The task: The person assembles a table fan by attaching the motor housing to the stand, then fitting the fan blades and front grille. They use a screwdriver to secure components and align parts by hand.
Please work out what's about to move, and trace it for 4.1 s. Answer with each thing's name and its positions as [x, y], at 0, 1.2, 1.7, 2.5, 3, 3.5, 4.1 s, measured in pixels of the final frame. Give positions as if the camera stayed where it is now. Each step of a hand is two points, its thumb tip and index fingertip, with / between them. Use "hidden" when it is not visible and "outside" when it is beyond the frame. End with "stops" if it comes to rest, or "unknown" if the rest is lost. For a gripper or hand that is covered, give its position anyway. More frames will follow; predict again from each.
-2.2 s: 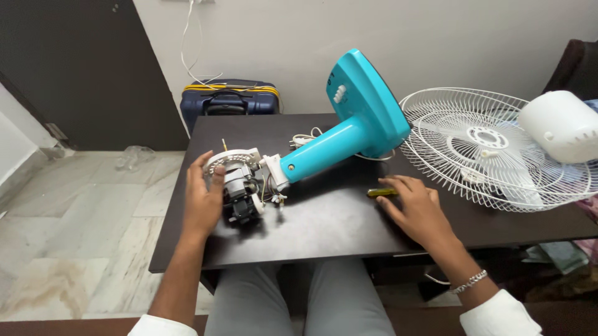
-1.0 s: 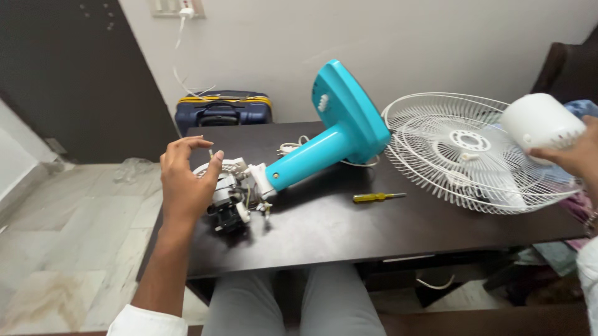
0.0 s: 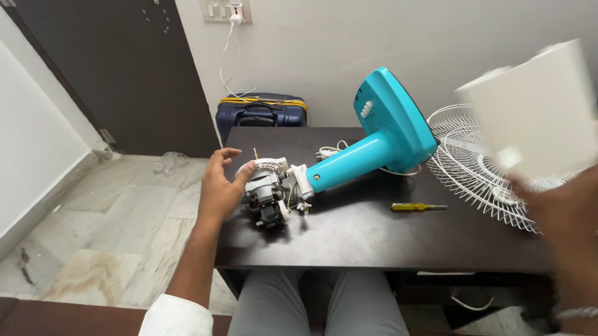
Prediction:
teal table fan stand with motor: [361, 157] [360, 143] [360, 140] [363, 142] [366, 144] [371, 148] [370, 149]
white vented motor housing cover: [533, 117] [337, 217] [334, 223] [304, 217] [299, 204] stops
left hand: [253, 166]/[238, 154] [259, 154]/[270, 165] [259, 154]/[268, 165] [265, 160]/[277, 170] [268, 162]/[279, 170] [260, 163]/[281, 174] [268, 168]/[278, 175]
right hand: [480, 199]/[561, 147] [355, 255]/[387, 203] [348, 262]/[382, 204] [298, 273]/[324, 224] [302, 255]/[322, 202] [300, 256]/[314, 205] [302, 263]/[311, 214]

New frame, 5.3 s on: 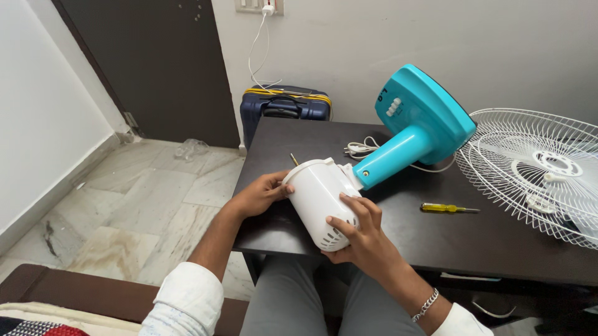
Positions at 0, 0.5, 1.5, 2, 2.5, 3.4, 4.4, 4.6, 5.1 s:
teal table fan stand with motor: [398, 152] [394, 143] [391, 127] [383, 116] [391, 114] [392, 117] [391, 118] [392, 118] [387, 136]
white vented motor housing cover: [323, 203] [324, 196] [314, 162] [301, 153] [301, 158] [298, 159] [298, 162] [299, 164] [307, 178]
left hand: [293, 187]/[304, 180] [288, 178]/[303, 183] [315, 197]/[277, 142] [314, 188]/[271, 146] [314, 194]/[274, 154] [313, 196]/[276, 153] [312, 196]/[276, 156] [311, 196]/[275, 154] [308, 203]/[275, 152]
right hand: [325, 255]/[329, 218] [337, 246]/[332, 210] [324, 202]/[320, 154] [324, 175]/[323, 124] [334, 167]/[337, 137] [327, 170]/[330, 146] [331, 173]/[327, 138] [332, 191]/[330, 126] [315, 214]/[313, 177]

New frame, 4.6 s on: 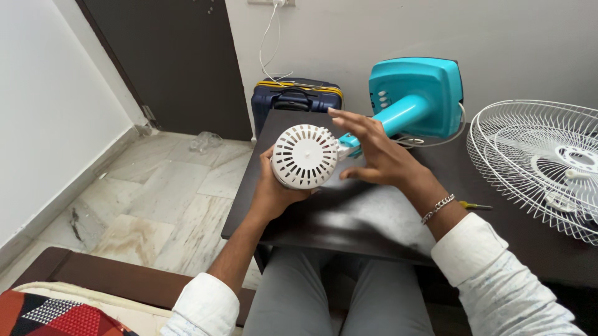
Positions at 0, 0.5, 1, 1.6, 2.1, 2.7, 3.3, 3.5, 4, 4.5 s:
teal table fan stand with motor: [402, 112] [395, 131] [366, 125] [301, 123] [303, 125] [306, 120] [285, 134] [282, 140] [278, 156] [271, 146]
white vented motor housing cover: [305, 157] [312, 171] [305, 179] [319, 189] [373, 190] [379, 195] [399, 186] [410, 185] [404, 186] [406, 166]
left hand: [316, 190]/[281, 147] [313, 197]/[281, 145] [302, 200]/[270, 155] [304, 217]/[292, 187] [363, 259]/[364, 219] [325, 174]/[346, 144] [344, 175]/[346, 150] [358, 161]/[352, 150] [370, 188]/[365, 144] [373, 174]/[356, 141]
right hand: [336, 185]/[335, 119] [319, 208]/[317, 170] [373, 153]/[381, 137] [340, 214]/[355, 167] [392, 192]/[404, 161] [387, 235]/[392, 181] [406, 209]/[427, 165] [434, 190]/[442, 161] [413, 197]/[449, 152] [392, 180]/[459, 124]

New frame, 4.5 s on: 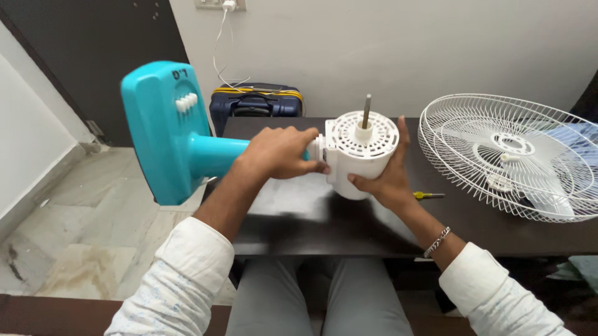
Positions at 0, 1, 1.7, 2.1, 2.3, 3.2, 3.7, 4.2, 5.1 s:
teal table fan stand with motor: [224, 155] [220, 167] [221, 162] [217, 166] [215, 163] [215, 164] [214, 169] [225, 161] [249, 160]
white vented motor housing cover: [360, 162] [346, 168] [346, 173] [346, 174] [344, 174] [344, 175] [340, 173] [349, 175] [371, 175]
left hand: [329, 173]/[310, 142] [321, 179]/[300, 152] [326, 177]/[300, 154] [323, 177]/[298, 155] [321, 178]/[296, 155] [321, 179]/[294, 157] [324, 176]/[304, 138] [320, 193]/[320, 140] [367, 166]/[355, 132]
right hand: [349, 177]/[403, 118] [343, 182]/[369, 136] [356, 175]/[374, 128] [368, 168]/[365, 130] [365, 165]/[367, 129] [371, 165]/[369, 138] [346, 191]/[363, 146] [343, 200]/[376, 152] [364, 197]/[401, 150]

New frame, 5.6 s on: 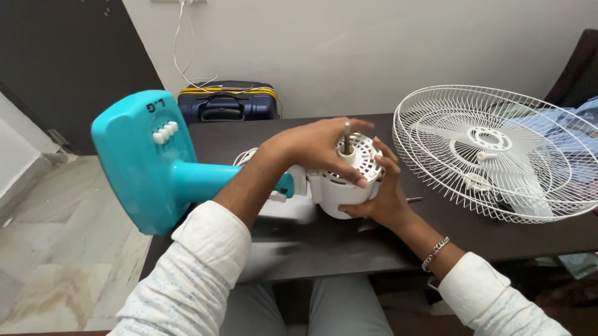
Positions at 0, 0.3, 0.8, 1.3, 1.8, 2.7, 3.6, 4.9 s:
teal table fan stand with motor: [207, 182] [209, 179] [213, 172] stops
left hand: [358, 185]/[363, 129] [371, 182]/[359, 138] [382, 166]/[359, 140] [369, 176]/[364, 135] [341, 186]/[338, 144] [353, 182]/[365, 169] [361, 177]/[366, 165] [365, 176]/[364, 164]
right hand: [340, 209]/[378, 156] [337, 210]/[383, 154] [340, 206]/[379, 157] [338, 208]/[376, 156] [340, 207]/[374, 160] [341, 197]/[371, 160] [342, 190]/[372, 154] [341, 191]/[372, 157]

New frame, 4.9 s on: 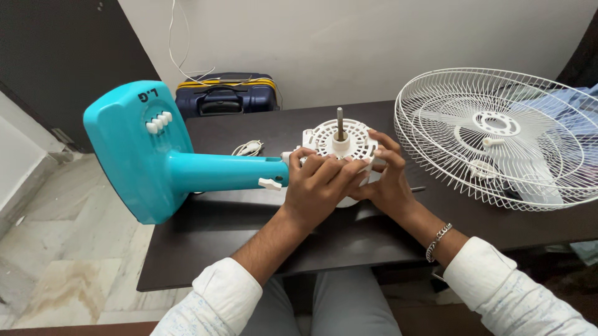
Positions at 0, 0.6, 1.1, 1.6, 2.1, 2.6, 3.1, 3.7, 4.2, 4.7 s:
left hand: [366, 172]/[364, 161] [365, 176]/[354, 161] [319, 179]/[312, 149] [306, 171]/[301, 156] [311, 174]/[303, 154] [312, 182]/[305, 154] [312, 150]/[305, 142] [313, 164]/[310, 141] [312, 171]/[309, 143] [317, 173]/[317, 130]
right hand: [342, 187]/[373, 152] [343, 186]/[376, 149] [342, 193]/[373, 149] [342, 193]/[370, 150] [342, 191]/[370, 148] [342, 193]/[371, 153] [343, 194]/[372, 158] [346, 193]/[375, 157] [341, 195]/[379, 152] [332, 191]/[382, 133]

